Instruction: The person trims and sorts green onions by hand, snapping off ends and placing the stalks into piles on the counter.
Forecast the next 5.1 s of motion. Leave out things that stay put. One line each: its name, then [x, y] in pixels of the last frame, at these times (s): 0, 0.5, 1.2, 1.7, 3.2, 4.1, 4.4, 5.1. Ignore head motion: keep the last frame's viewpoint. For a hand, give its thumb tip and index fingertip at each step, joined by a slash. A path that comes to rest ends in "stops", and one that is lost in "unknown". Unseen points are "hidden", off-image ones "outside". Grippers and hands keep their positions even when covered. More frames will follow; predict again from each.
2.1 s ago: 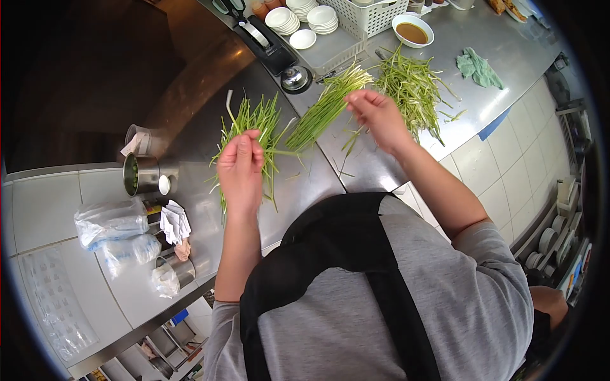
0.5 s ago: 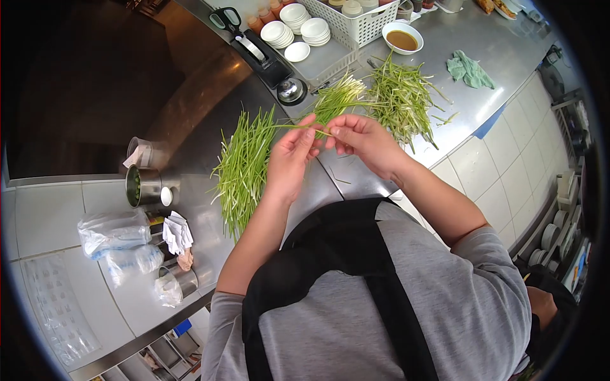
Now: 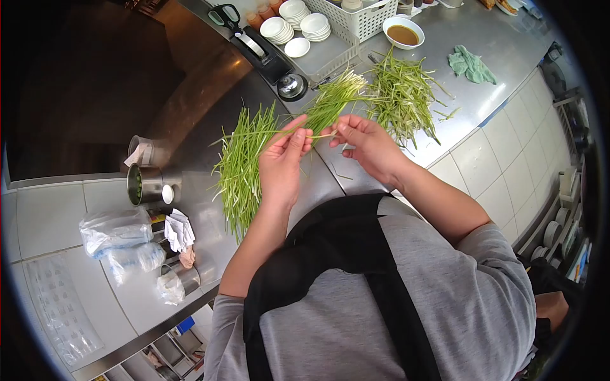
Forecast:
green onion stalk: [284, 132] [267, 132] hidden hidden hidden hidden hidden hidden
green onion stalk: hidden hidden hidden hidden [289, 112] [322, 158] [324, 159] hidden
left hand: [302, 132]/[304, 119] [280, 133]/[279, 118] [302, 177]/[305, 156] [240, 169]/[236, 155] [295, 113]/[300, 111] [325, 157]/[325, 159] [328, 162]/[324, 165] [269, 161]/[258, 144]
right hand: [337, 126]/[330, 130] [403, 91]/[401, 81] [333, 136]/[316, 126] [390, 91]/[382, 78] [330, 132]/[327, 136] [328, 131]/[316, 125] [329, 138]/[318, 135] [365, 159]/[358, 149]

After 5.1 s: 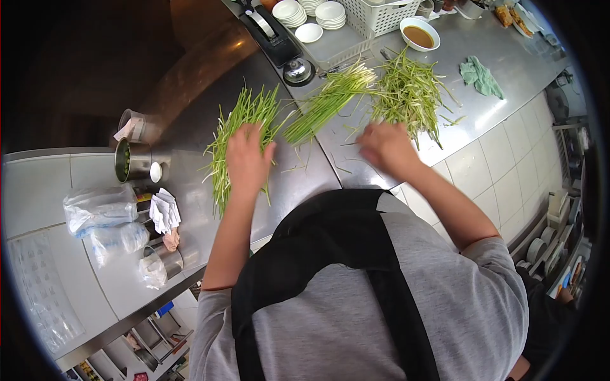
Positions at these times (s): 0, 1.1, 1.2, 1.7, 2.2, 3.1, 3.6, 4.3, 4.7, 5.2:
green onion stalk: hidden hidden hidden hidden hidden hidden hidden [306, 110] [302, 116] [288, 118]
left hand: [268, 146]/[258, 127] [288, 152]/[286, 146] [289, 154]/[289, 145] [272, 135]/[278, 129] [312, 148]/[315, 147] [234, 149]/[228, 143] [296, 167]/[287, 145] [308, 115]/[313, 109] [295, 112]/[302, 110] [271, 112]/[278, 108]
right hand: [369, 154]/[363, 143] [317, 157]/[311, 155] [317, 154]/[311, 153] [307, 127]/[306, 129] [318, 121]/[317, 124] [387, 87]/[386, 80] [363, 93]/[359, 88] [327, 126]/[322, 124] [323, 142]/[318, 140] [333, 146]/[329, 144]

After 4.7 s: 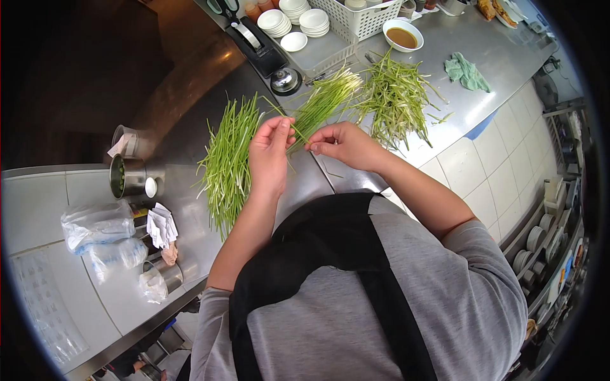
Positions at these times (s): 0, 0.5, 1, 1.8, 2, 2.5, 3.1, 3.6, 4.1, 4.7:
green onion stalk: [291, 125] [277, 128] [271, 117] hidden hidden hidden hidden hidden hidden hidden
green onion stalk: hidden hidden hidden hidden hidden hidden [357, 54] [402, 49] [321, 81] [313, 101]
left hand: [283, 121]/[290, 119] [260, 123]/[266, 119] [278, 131]/[286, 132] [248, 151]/[247, 150] [223, 162]/[220, 164] [222, 169]/[214, 160] [276, 147]/[273, 139] [300, 152]/[296, 144] [328, 145]/[333, 136] [312, 125]/[308, 115]
right hand: [313, 149]/[308, 148] [323, 152]/[319, 150] [359, 91]/[349, 88] [386, 82]/[377, 69] [379, 87]/[368, 70] [340, 84]/[339, 81] [380, 56]/[374, 55] [432, 42]/[427, 38] [352, 90]/[344, 87] [330, 120]/[326, 117]

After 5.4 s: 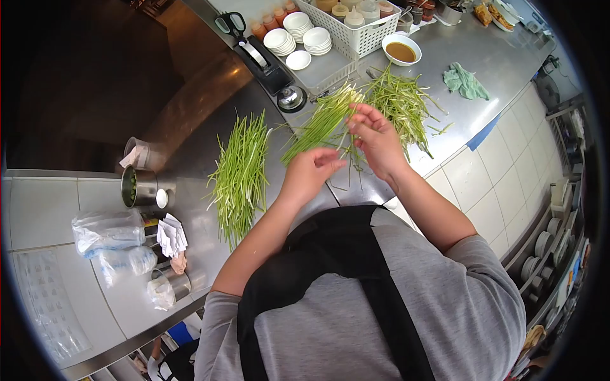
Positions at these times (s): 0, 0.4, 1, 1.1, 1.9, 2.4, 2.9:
green onion stalk: [347, 131] [328, 141] [299, 129] [290, 128] [286, 131] [281, 130] [277, 129]
left hand: [339, 166]/[334, 154] [325, 133]/[328, 128] [302, 131]/[313, 127] [294, 130]/[304, 124] [291, 132]/[302, 126] [286, 133]/[297, 126] [278, 131]/[289, 124]
right hand: [352, 123]/[353, 109] [332, 142]/[327, 133] [355, 100]/[341, 101] [383, 87]/[373, 98] [319, 127]/[317, 128] [333, 115]/[329, 114] [319, 146]/[308, 143]

